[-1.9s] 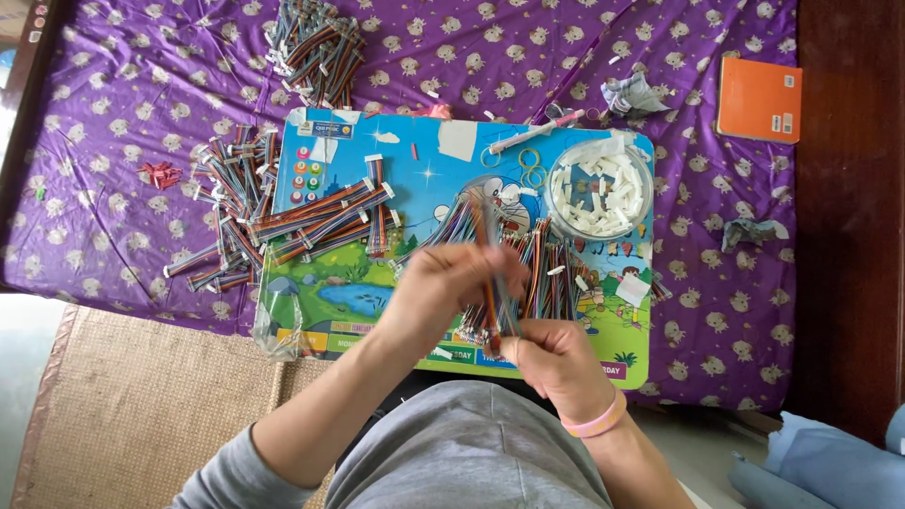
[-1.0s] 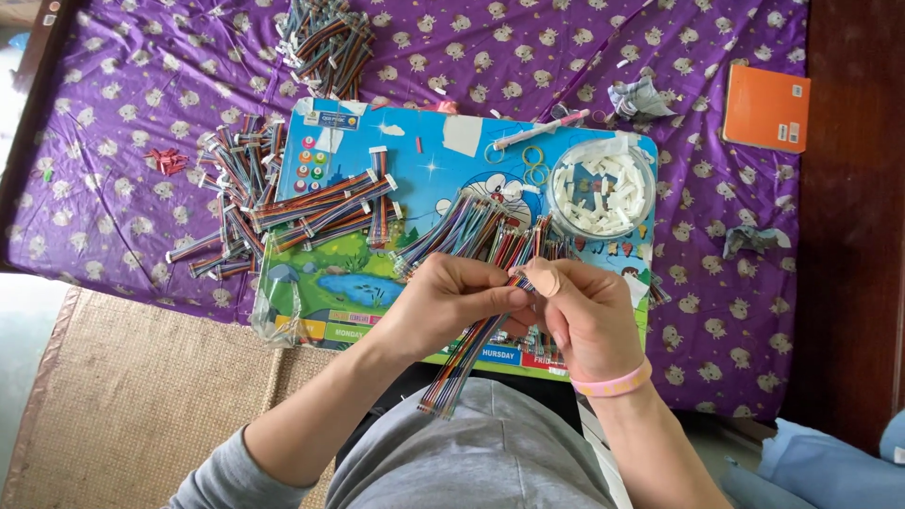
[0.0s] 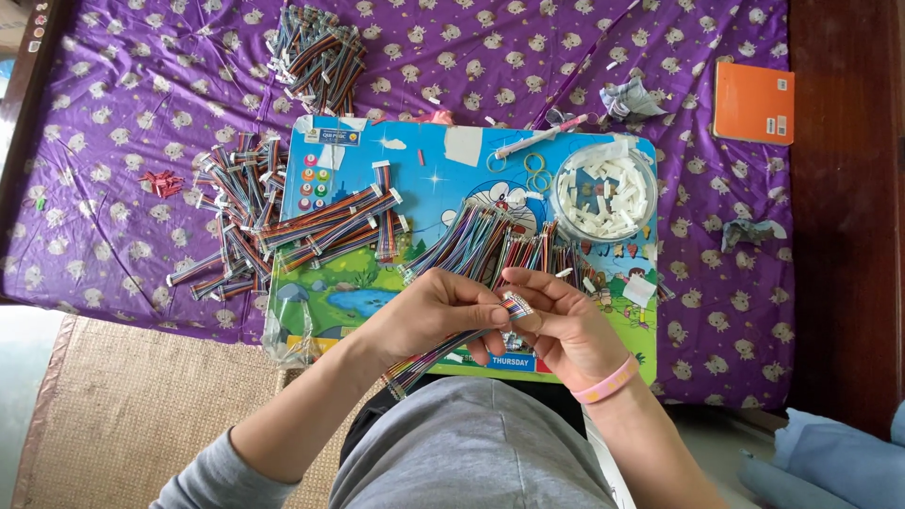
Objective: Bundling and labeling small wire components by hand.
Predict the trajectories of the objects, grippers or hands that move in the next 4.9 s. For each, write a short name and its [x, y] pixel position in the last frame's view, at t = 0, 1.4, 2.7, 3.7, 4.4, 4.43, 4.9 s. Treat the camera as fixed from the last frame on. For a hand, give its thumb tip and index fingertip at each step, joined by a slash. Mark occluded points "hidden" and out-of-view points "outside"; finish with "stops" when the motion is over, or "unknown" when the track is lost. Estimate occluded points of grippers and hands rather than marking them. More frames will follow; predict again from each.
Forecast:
multicolored ribbon cable: [450, 344] [439, 334] [435, 346] [449, 315] [347, 237] stops
small white connector housing: hidden [525, 318] [517, 321] [521, 297] [398, 206] stops
left hand: [508, 320]/[511, 328] [504, 333]/[506, 342] [510, 333]/[507, 352] [504, 303]/[486, 325] [439, 255]/[421, 245] [462, 277]/[443, 273] [475, 296]/[471, 323]
right hand: [518, 315]/[510, 278] [544, 323]/[525, 309] [519, 329]/[517, 322] [527, 302]/[522, 295] [569, 263]/[560, 262] [568, 263]/[558, 261] [504, 307]/[496, 334]

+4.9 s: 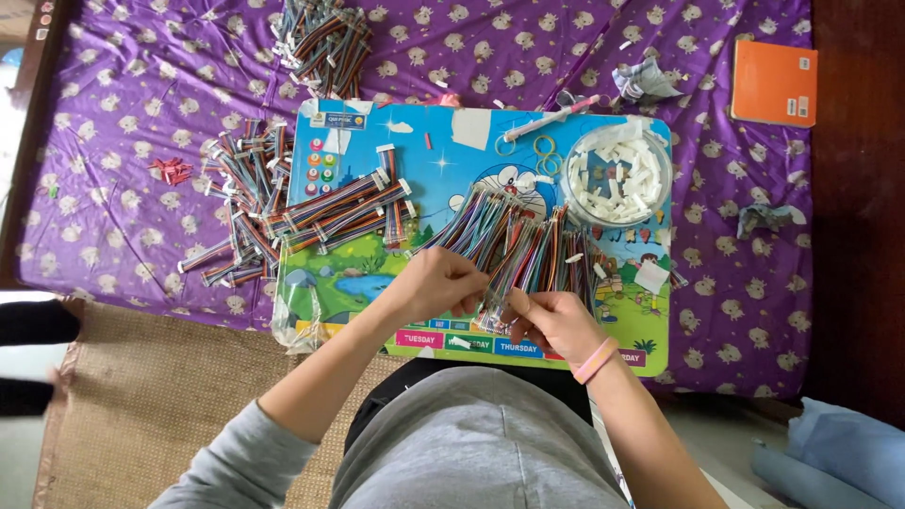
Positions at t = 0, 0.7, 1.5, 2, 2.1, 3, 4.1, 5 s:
multicolored ribbon cable: [501, 280] [523, 220] [481, 283] [479, 325] [479, 326] [467, 321] [449, 333] [443, 322]
left hand: [483, 281]/[479, 308] [529, 284]/[534, 303] [488, 219]/[498, 225] [529, 288]/[518, 308] [528, 289]/[520, 308] [516, 285]/[518, 296] [505, 326]/[509, 336] [504, 322]/[507, 331]
right hand: [512, 292]/[505, 319] [521, 301]/[519, 310] [525, 308]/[519, 327] [528, 257]/[514, 261] [531, 254]/[520, 251] [537, 258]/[526, 256] [535, 311]/[519, 297] [547, 311]/[525, 295]

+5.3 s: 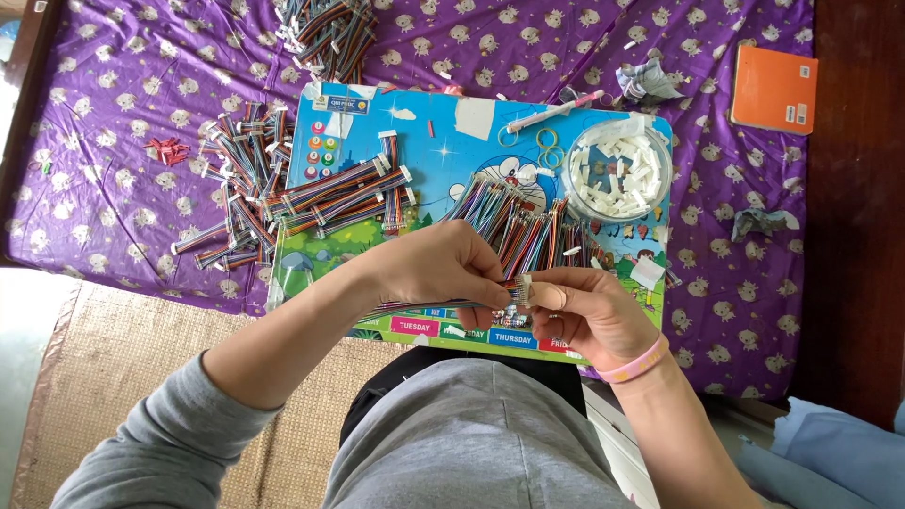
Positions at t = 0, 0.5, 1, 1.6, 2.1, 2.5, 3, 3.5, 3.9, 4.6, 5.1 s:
left hand: [505, 302]/[508, 310] [505, 305]/[511, 312] [513, 304]/[512, 318] [514, 301]/[506, 320] [496, 300]/[494, 322] [500, 291]/[497, 319] [497, 289]/[476, 307] [503, 302]/[473, 313] [505, 304]/[475, 316] [509, 303]/[499, 291] [505, 291]/[498, 291]
right hand: [545, 295]/[528, 281] [543, 300]/[527, 293] [540, 297]/[529, 292] [532, 295]/[526, 290] [517, 295]/[515, 290] [519, 294]/[514, 285] [530, 296]/[522, 288] [526, 300]/[518, 289] [530, 305]/[519, 298] [531, 293]/[521, 287] [536, 289]/[524, 283]

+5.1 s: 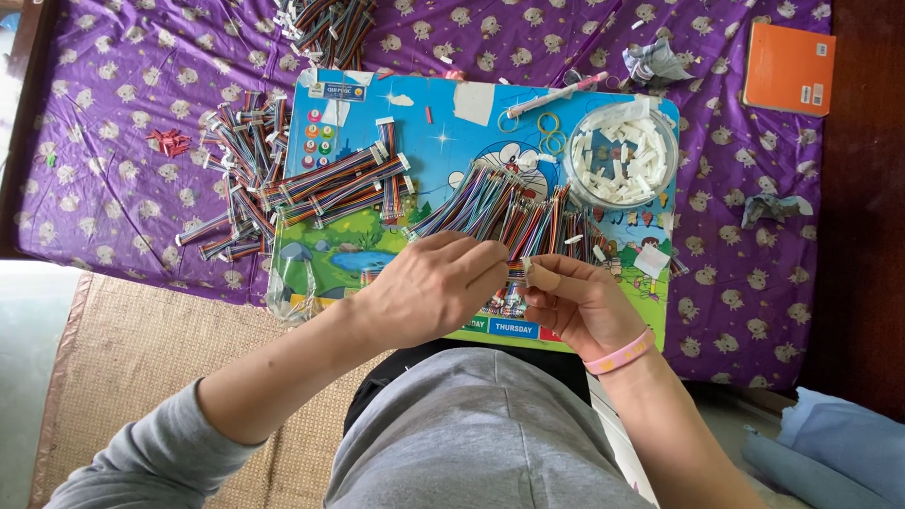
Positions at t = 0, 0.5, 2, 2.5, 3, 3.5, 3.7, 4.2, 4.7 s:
multicolored ribbon cable: [445, 276] [447, 274] [358, 199] stops
multicolored ribbon cable: hidden hidden hidden hidden [485, 225] [512, 179] [499, 183] [479, 219] [491, 294]
small white connector housing: [526, 267] [528, 267] [398, 171] stops
handful of white connectors: hidden hidden hidden [625, 136] [642, 145] [551, 282] [549, 293] [546, 320] [585, 261]
left hand: [502, 275]/[496, 275] [506, 272]/[514, 268] [440, 207]/[436, 196] [482, 288]/[465, 296] [467, 245]/[468, 257] [520, 238]/[518, 242] [533, 230]/[528, 254] [469, 154]/[489, 161] [543, 258]/[537, 272]
right hand: [537, 273]/[524, 267] [538, 273]/[527, 267] [596, 174]/[602, 176] [619, 136]/[613, 153] [656, 125]/[644, 113] [518, 251]/[510, 255] [505, 258]/[505, 263] [506, 297]/[504, 294] [539, 218]/[526, 227]

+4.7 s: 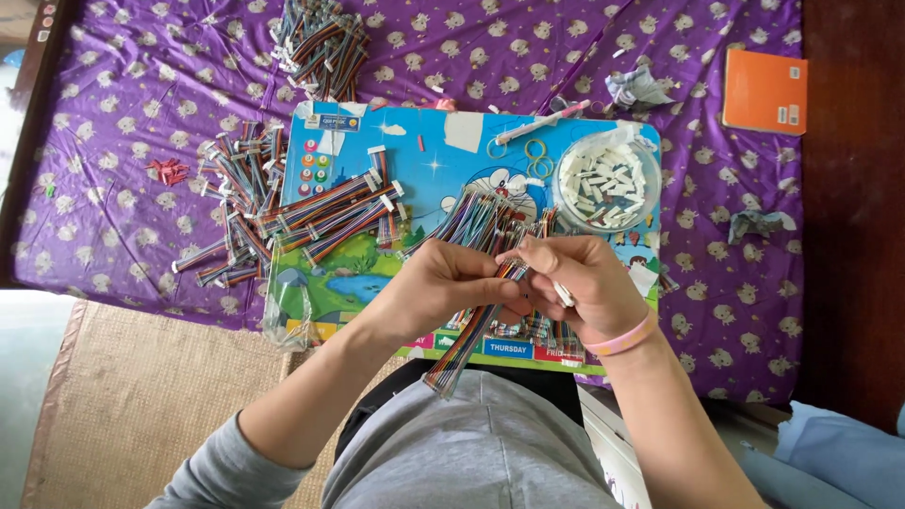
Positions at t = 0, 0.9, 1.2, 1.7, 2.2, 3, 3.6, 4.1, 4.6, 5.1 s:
multicolored ribbon cable: [474, 328] [469, 338] [469, 333] [461, 331] [447, 334] [436, 311] stops
handful of white connectors: [563, 294] [554, 313] [555, 310] hidden hidden [573, 300] [581, 304] [577, 307] [577, 299] [568, 291]
left hand: [521, 292]/[516, 306] [525, 299]/[521, 319] [518, 295]/[517, 310] [510, 310]/[512, 324] [494, 336]/[502, 337] [498, 310]/[502, 318] [505, 313]/[507, 319] [504, 320]/[510, 325] [507, 317]/[512, 322] [511, 306]/[506, 319]
right hand: [518, 253]/[506, 261] [524, 267]/[515, 271] [524, 265]/[515, 275] [517, 275]/[509, 258] [491, 285]/[484, 275] [537, 304]/[520, 287] [543, 304]/[525, 286] [542, 312]/[524, 291] [539, 305]/[525, 290] [528, 297]/[522, 287]

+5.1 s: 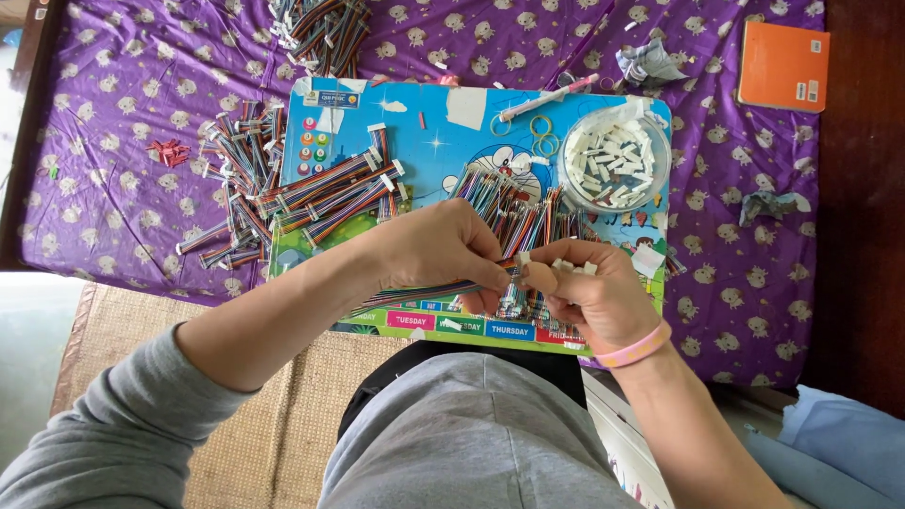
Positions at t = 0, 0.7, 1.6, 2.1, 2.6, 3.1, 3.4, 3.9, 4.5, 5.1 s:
multicolored ribbon cable: [436, 290] [444, 279] [448, 287] [450, 283] [376, 212] stops
multicolored ribbon cable: hidden hidden hidden hidden hidden [499, 202] [483, 205] [484, 215] [490, 285] [487, 293]
small white connector housing: [525, 262] [524, 261] [518, 264] [514, 266] [414, 183] stops
handful of white connectors: [573, 269] [573, 272] [565, 271] [559, 271] [565, 281] [538, 328] hidden hidden hidden [583, 291]
left hand: [512, 284]/[508, 297] [508, 270]/[505, 298] [491, 254]/[484, 272] [496, 252]/[488, 272] [472, 291]/[440, 290] [503, 272]/[499, 260] [509, 267]/[520, 267] [498, 203]/[513, 211] [528, 235]/[515, 258] [523, 254]/[517, 271]
right hand: [532, 275]/[526, 265] [529, 271]/[528, 261] [525, 274]/[521, 264] [517, 276]/[513, 265] [548, 235]/[528, 250] [502, 284]/[492, 289] [498, 289]/[501, 307] [505, 302]/[514, 318] [537, 223]/[525, 227] [545, 233]/[528, 232]

